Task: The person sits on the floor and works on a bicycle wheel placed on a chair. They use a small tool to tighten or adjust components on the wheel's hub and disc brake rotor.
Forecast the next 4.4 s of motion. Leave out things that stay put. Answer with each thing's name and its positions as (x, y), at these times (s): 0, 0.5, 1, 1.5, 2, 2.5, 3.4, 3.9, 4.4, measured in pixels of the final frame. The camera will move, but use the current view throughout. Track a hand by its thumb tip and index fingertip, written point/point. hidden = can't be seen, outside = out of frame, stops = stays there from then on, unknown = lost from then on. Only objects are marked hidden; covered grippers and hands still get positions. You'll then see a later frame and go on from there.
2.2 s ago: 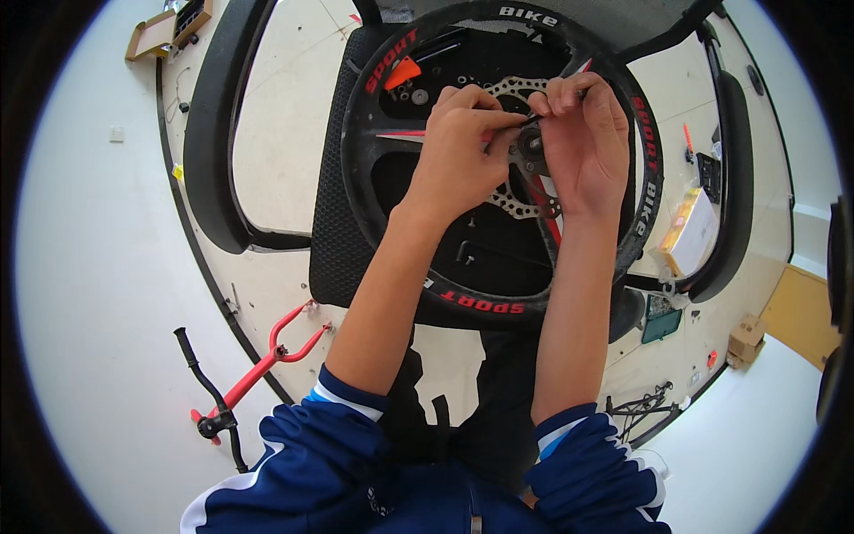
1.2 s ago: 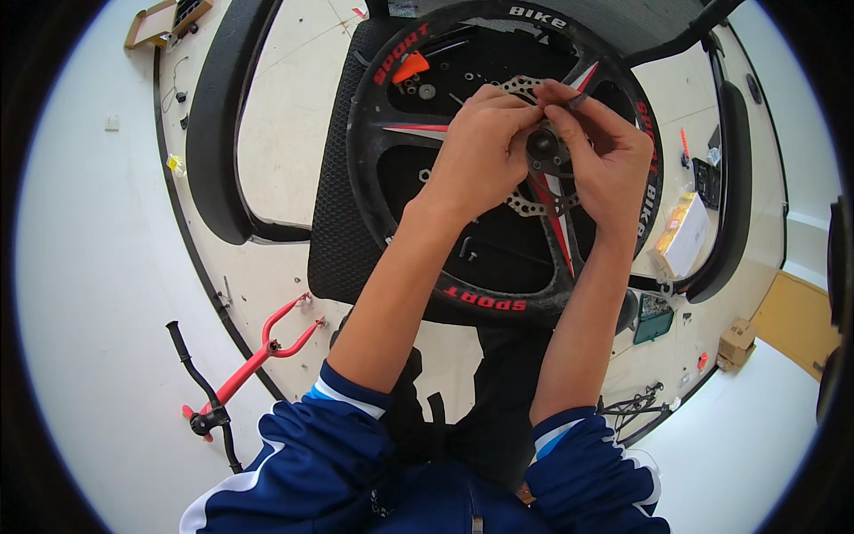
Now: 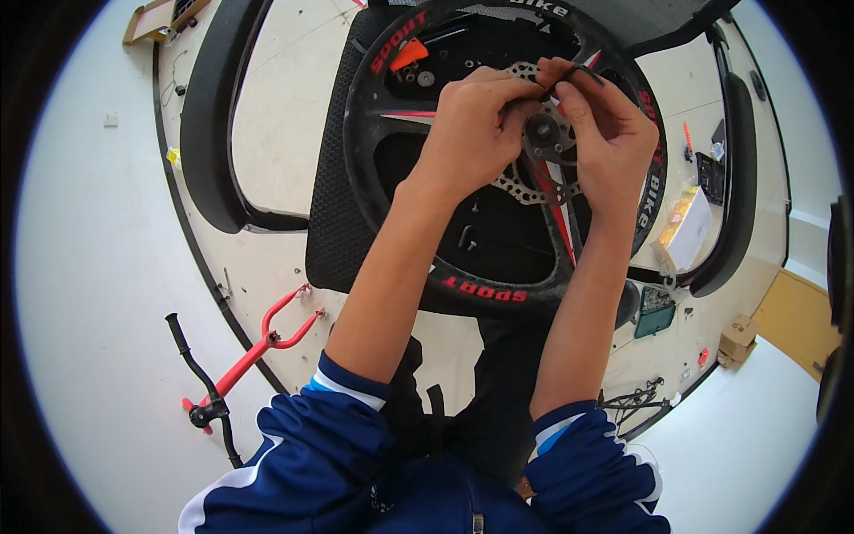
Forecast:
black L-shaped hex key: (563, 77) (562, 72) (566, 87) (568, 97) (553, 90) (554, 94) (592, 108) (593, 113) (603, 118)
small rotor bolt: (472, 244) (472, 244) (472, 244) (472, 244) (472, 244) (472, 244) (473, 226) (524, 104) (557, 115)
left hand: (531, 109)/(539, 91) (528, 105)/(537, 89) (537, 111)/(541, 94) (535, 117)/(539, 97) (535, 110)/(539, 91) (467, 250)/(462, 241) (467, 233)/(469, 224) (497, 122)/(506, 111) (531, 113)/(543, 99)
right hand: (551, 86)/(559, 69) (547, 84)/(553, 63) (581, 85)/(584, 44) (576, 93)/(579, 70) (569, 84)/(581, 56) (566, 70)/(580, 52) (639, 87)/(638, 78) (638, 90)/(637, 83) (641, 94)/(640, 86)

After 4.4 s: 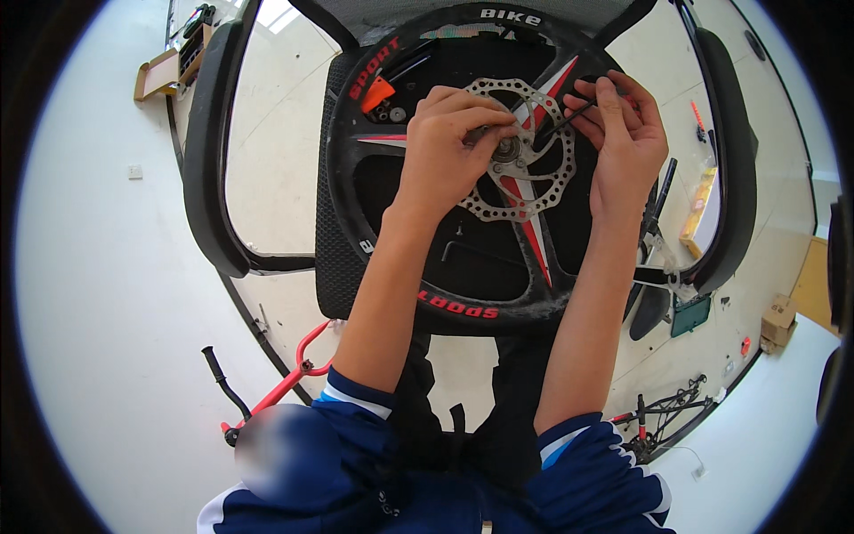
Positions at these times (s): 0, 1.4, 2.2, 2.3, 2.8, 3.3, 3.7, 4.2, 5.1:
black L-shaped hex key: (571, 117) (541, 106) (532, 98) (532, 99) (536, 94) (542, 97) (541, 99) (537, 109) (531, 107)
right hand: (603, 82)/(605, 73) (582, 72)/(591, 63) (526, 97)/(526, 81) (521, 100)/(523, 87) (527, 97)/(531, 84) (534, 96)/(530, 79) (530, 98)/(533, 84) (539, 95)/(546, 86) (528, 98)/(538, 89)

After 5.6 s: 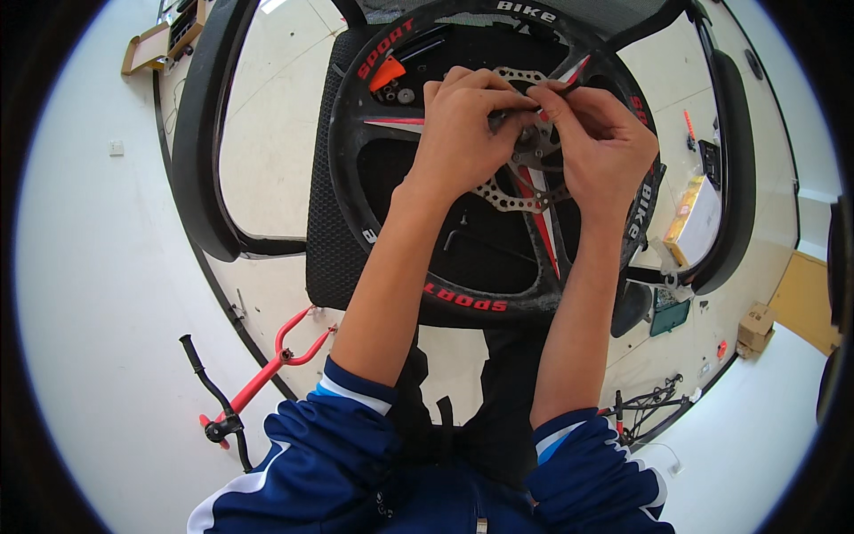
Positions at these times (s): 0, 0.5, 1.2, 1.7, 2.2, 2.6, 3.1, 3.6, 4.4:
black L-shaped hex key: (551, 95) (554, 90) (556, 87) (559, 83) (550, 76) (562, 78) (579, 80) (555, 98) (559, 97)
left hand: (522, 121)/(525, 102) (524, 118)/(533, 102) (529, 109)/(539, 100) (534, 107)/(546, 91) (531, 108)/(542, 91) (531, 113)/(544, 98) (546, 113)/(554, 96) (473, 221)/(466, 207) (518, 170)/(522, 156)
right hand: (547, 94)/(548, 85) (548, 98)/(557, 80) (553, 97)/(553, 76) (551, 95)/(558, 76) (544, 90)/(551, 65) (548, 83)/(564, 79) (561, 77)/(577, 80) (567, 81)/(573, 69) (548, 91)/(554, 87)

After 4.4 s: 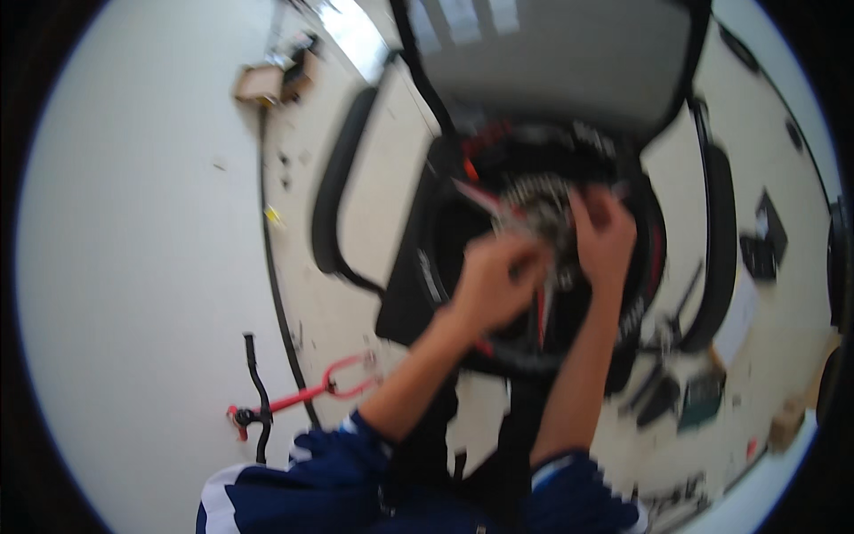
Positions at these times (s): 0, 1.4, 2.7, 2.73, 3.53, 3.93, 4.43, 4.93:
black L-shaped hex key: (587, 203) (600, 220) (603, 222) (603, 222) (602, 219) (596, 221) stops
left hand: (545, 259)/(549, 249) (572, 238)/(570, 231) (566, 241)/(569, 232) (566, 241)/(569, 232) (566, 246)/(570, 230) (569, 248)/(571, 231) (564, 242)/(569, 234) (565, 240)/(567, 230)
right hand: (578, 198)/(585, 194) (611, 211)/(608, 207) (611, 214)/(609, 209) (611, 214)/(609, 209) (600, 219)/(601, 213) (592, 227)/(589, 213) stops

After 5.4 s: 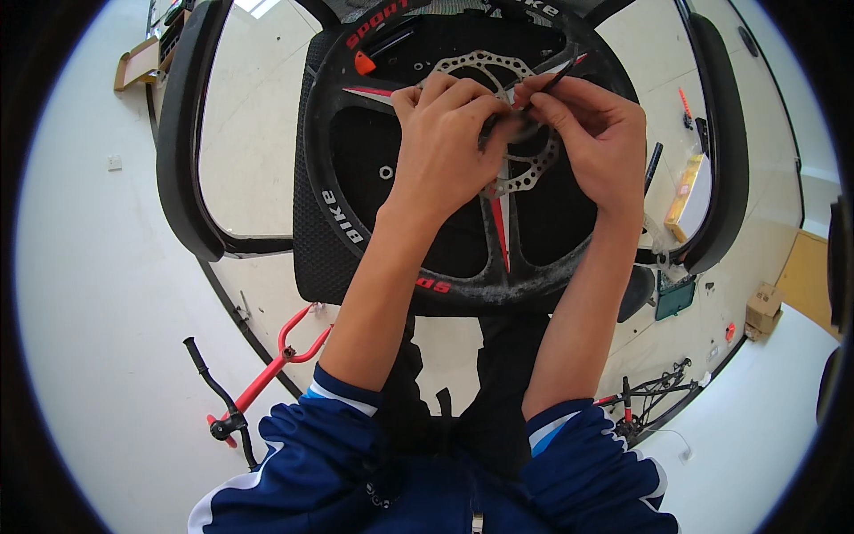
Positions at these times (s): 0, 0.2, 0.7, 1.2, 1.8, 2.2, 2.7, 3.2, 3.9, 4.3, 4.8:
black L-shaped hex key: (546, 88) (543, 91) (544, 91) (546, 87) (537, 89) (539, 88) (535, 100) (555, 121) (538, 96) (535, 90) (536, 81)
left hand: (507, 128)/(501, 113) (512, 127)/(505, 115) (511, 125)/(507, 109) (509, 127)/(503, 110) (503, 127)/(508, 115) (507, 125)/(506, 109) (514, 128)/(512, 114) (515, 125)/(514, 112) (512, 123)/(510, 110) (508, 123)/(511, 109) (515, 122)/(520, 110)
right hand: (539, 98)/(529, 79) (540, 96)/(530, 78) (540, 97)/(529, 79) (533, 99)/(529, 80) (533, 97)/(536, 79) (527, 98)/(529, 81) (530, 92)/(553, 105) (576, 129)/(581, 120) (521, 100)/(526, 92) (529, 102)/(528, 78) (516, 99)/(520, 71)

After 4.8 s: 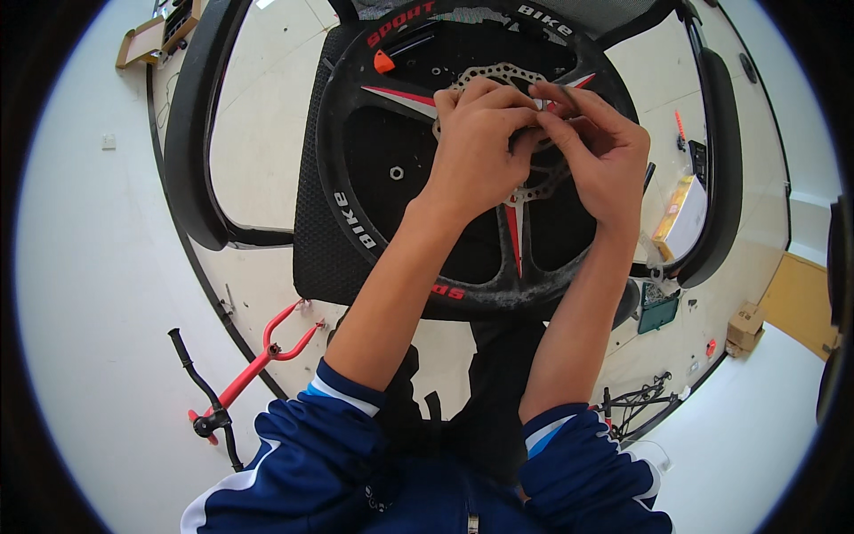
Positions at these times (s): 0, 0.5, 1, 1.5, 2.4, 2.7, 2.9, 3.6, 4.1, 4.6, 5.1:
black L-shaped hex key: (558, 97) (564, 106) (573, 96) (592, 85) (540, 129) (538, 130) (531, 145) (538, 150) (544, 147) (543, 146) (563, 111)
left hand: (532, 135)/(538, 124) (533, 130)/(540, 113) (535, 128)/(538, 117) (530, 120)/(537, 106) (500, 103)/(485, 65) stops
right hand: (540, 113)/(546, 87) (552, 103)/(558, 87) (553, 101)/(564, 87) (601, 90)/(598, 68) (565, 139)/(545, 119) (547, 145)/(539, 127) (541, 130)/(540, 133) (554, 156)/(543, 140) (559, 153)/(547, 136) (569, 156)/(541, 136) (567, 133)/(557, 116)

